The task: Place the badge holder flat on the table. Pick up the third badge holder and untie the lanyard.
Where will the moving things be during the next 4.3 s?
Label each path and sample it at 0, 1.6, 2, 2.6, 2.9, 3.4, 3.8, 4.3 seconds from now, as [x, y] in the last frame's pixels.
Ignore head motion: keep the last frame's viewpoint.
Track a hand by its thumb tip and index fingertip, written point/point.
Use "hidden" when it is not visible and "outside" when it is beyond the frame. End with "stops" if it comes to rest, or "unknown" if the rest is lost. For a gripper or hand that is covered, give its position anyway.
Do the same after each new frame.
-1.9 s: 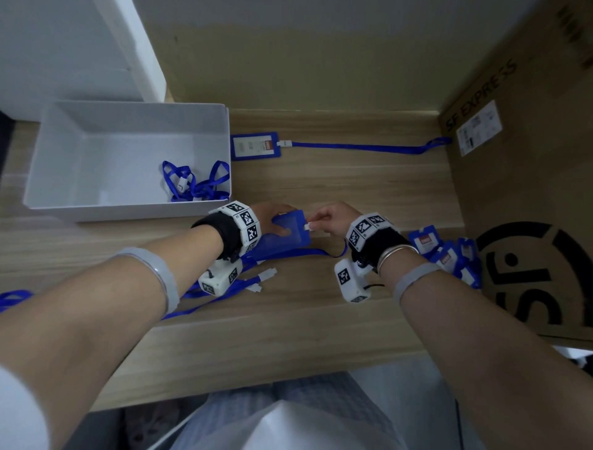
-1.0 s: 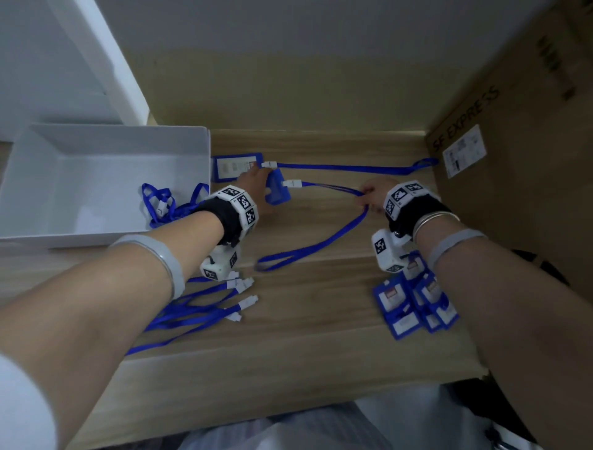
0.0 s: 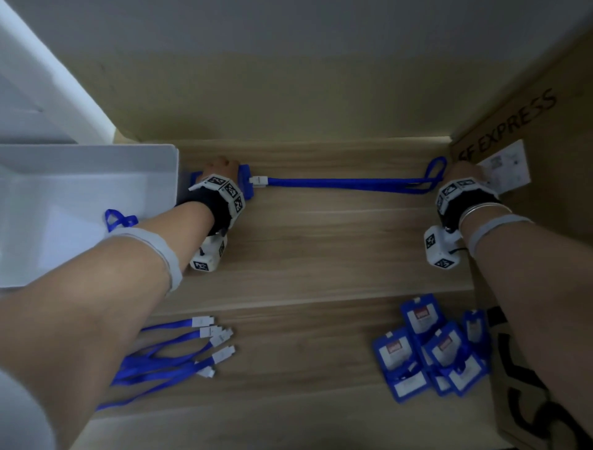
blue badge holder with card: [423, 319] [423, 319] [417, 319] [408, 318] [355, 291] [303, 274] [278, 309] [239, 311]
blue lanyard with white clip: hidden hidden hidden [410, 324] [354, 287] [304, 268] [318, 271] [305, 312]
left hand: [235, 189]/[231, 174] [238, 199]/[232, 186] unknown

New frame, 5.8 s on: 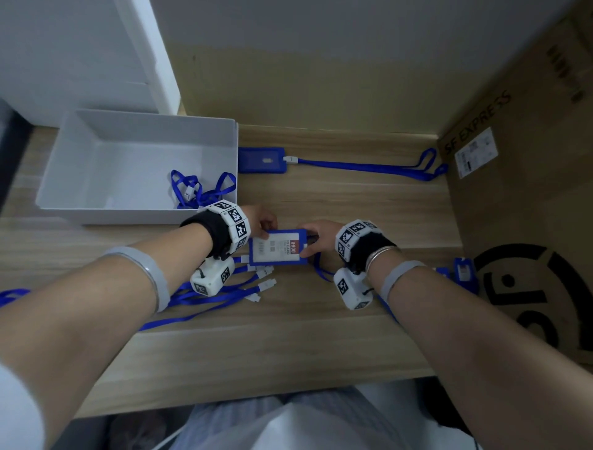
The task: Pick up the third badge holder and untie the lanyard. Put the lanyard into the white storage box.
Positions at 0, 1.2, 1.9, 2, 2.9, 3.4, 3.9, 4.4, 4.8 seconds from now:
blue badge holder with card: [279, 247] [279, 244] [278, 244] [276, 247] [272, 242] [270, 248] [261, 254] [232, 257] [211, 257]
blue lanyard with white clip: [321, 266] [331, 259] [330, 258] [330, 259] [307, 228] [328, 256] [303, 247] [228, 139] [191, 159]
left hand: [266, 235]/[271, 230] [298, 236]/[296, 232] [294, 235]/[294, 233] [294, 239]/[295, 236] [289, 233]/[277, 213] [283, 238]/[271, 221] [272, 246]/[263, 242] [246, 249]/[238, 245] [224, 247]/[219, 229]
right hand: [302, 257]/[292, 237] [304, 235]/[303, 238] [301, 233]/[299, 237] [301, 235]/[300, 239] [317, 171]/[318, 175] [349, 263]/[362, 264] [315, 230]/[323, 233] [233, 118]/[238, 111] [187, 138]/[195, 140]

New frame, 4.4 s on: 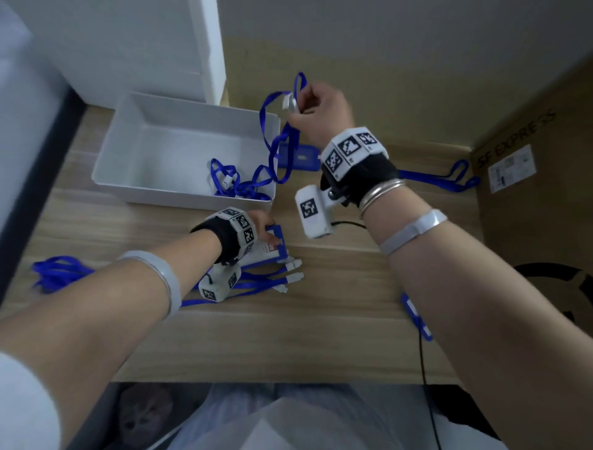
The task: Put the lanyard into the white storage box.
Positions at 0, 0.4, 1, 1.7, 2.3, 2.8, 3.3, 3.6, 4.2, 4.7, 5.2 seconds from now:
blue badge holder with card: [265, 248] [245, 245] [249, 244] [247, 248] [273, 244] [302, 242] [306, 240] [305, 241] [314, 237] [315, 239] [313, 243]
blue lanyard with white clip: [281, 135] [240, 150] [255, 181] [244, 181] stops
blue lanyard with white clip: hidden hidden hidden [262, 261] [306, 222] [328, 242] [325, 246] [325, 246] [290, 258] stops
left hand: [280, 241]/[271, 237] [260, 237]/[254, 220] [261, 234]/[260, 218] [259, 236]/[253, 232] [283, 230]/[278, 226] [314, 223]/[316, 230] [325, 230]/[321, 230] [324, 231]/[322, 231] [322, 230]/[325, 216] [323, 236]/[328, 221] [322, 239]/[325, 228]
right hand: [290, 115]/[298, 109] [240, 130]/[248, 133] [263, 166]/[264, 168] [278, 258]/[278, 250] [327, 212]/[329, 215] [335, 228]/[338, 224] [329, 232]/[327, 228] [328, 232]/[329, 229] [339, 229]/[328, 222] [339, 231]/[331, 232] [336, 237]/[328, 238]

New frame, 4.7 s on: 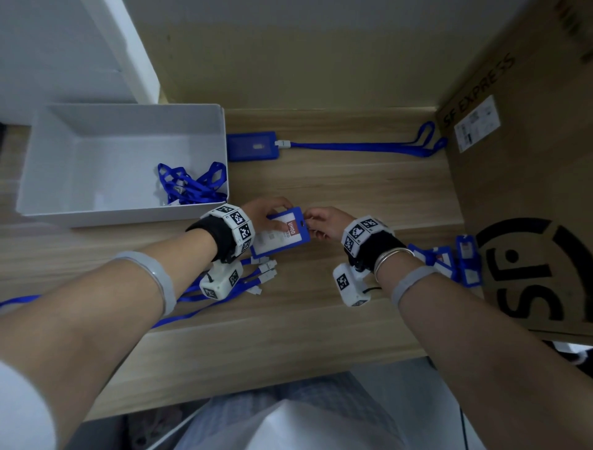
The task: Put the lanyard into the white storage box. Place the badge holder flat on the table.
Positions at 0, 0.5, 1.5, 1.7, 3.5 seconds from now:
blue badge holder with card: [280, 233] [279, 238] [290, 217] [294, 211] [256, 144]
blue lanyard with white clip: [255, 260] [259, 260] [315, 218] [322, 220] [358, 151]
left hand: [287, 229]/[291, 211] [287, 232]/[290, 219] [295, 240]/[297, 195] [294, 230]/[296, 188] [263, 153]/[261, 133]
right hand: [304, 221]/[298, 222] [303, 226]/[294, 230] [307, 205]/[309, 219] [323, 188]/[319, 214] [427, 148]/[430, 141]

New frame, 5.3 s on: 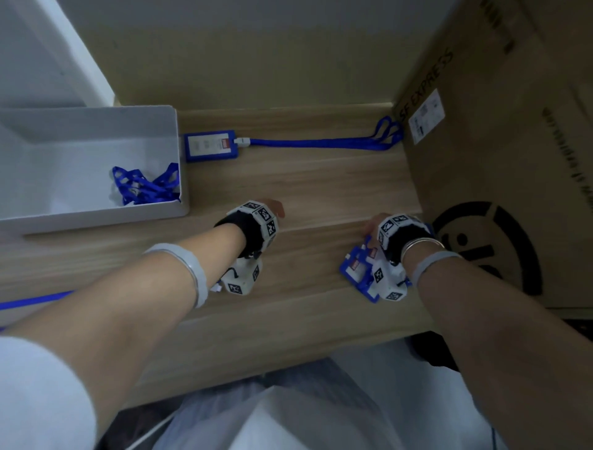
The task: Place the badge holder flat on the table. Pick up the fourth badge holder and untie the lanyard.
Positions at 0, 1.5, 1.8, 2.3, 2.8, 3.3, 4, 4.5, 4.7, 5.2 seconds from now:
blue badge holder with card: [373, 249] [271, 209] [267, 228] [244, 231] [246, 239] [228, 237] [207, 244] [209, 245] [208, 245] [215, 239]
blue lanyard with white clip: hidden [274, 206] [292, 199] [291, 229] [270, 239] [283, 233] [326, 196] stops
left hand: [273, 222]/[277, 214] [259, 224]/[260, 205] [252, 234]/[257, 216] [229, 228]/[229, 215] [233, 230]/[233, 222] [209, 232]/[212, 222] [220, 234]/[220, 223] [226, 232]/[227, 231] [226, 229]/[228, 224] [220, 227]/[219, 217]
right hand: [372, 248]/[371, 240] [296, 206]/[290, 201] [301, 194]/[295, 193] [322, 213]/[323, 210] [255, 226]/[242, 222] [287, 235]/[284, 221] [240, 233]/[241, 241] [231, 227]/[233, 232] [232, 224]/[234, 229] [236, 223]/[241, 232]

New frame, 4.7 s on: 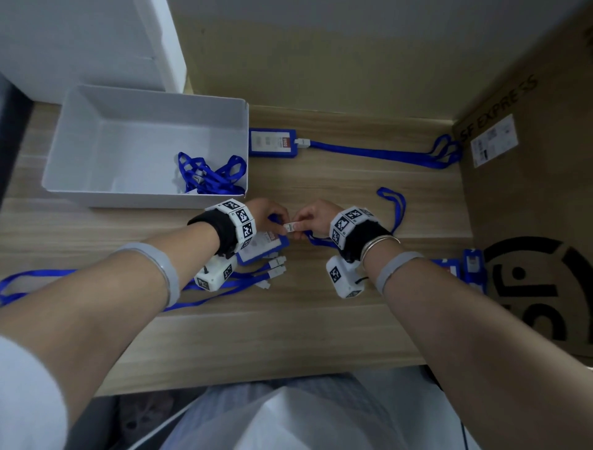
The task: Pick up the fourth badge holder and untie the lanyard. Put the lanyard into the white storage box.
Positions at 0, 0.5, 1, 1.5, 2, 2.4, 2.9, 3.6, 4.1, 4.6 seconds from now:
blue badge holder with card: [263, 242] [270, 237] [276, 235] [278, 238] [251, 243] [221, 248] [204, 253] [229, 249] [228, 248] [256, 246]
blue lanyard with white clip: [392, 211] [392, 211] [362, 229] [348, 231] [283, 163] [207, 144] [211, 173] [219, 171] stops
blue lanyard with white clip: hidden hidden hidden hidden hidden hidden [256, 254] [256, 254] [262, 245] [296, 216]
left hand: [286, 230]/[286, 224] [280, 228]/[277, 217] [288, 225]/[281, 213] [287, 231]/[281, 222] [260, 235]/[255, 228] [227, 240]/[224, 229] [211, 245]/[206, 239] [231, 233]/[233, 230] [225, 229]/[229, 229] [251, 227]/[262, 229]
right hand: [291, 225]/[290, 231] [294, 225]/[297, 234] [382, 221]/[387, 202] [355, 218]/[363, 229] [295, 148]/[297, 143] [213, 117]/[211, 112] [212, 169]/[220, 161] [274, 236]/[268, 233] [269, 253]/[274, 248] [323, 195]/[325, 194]

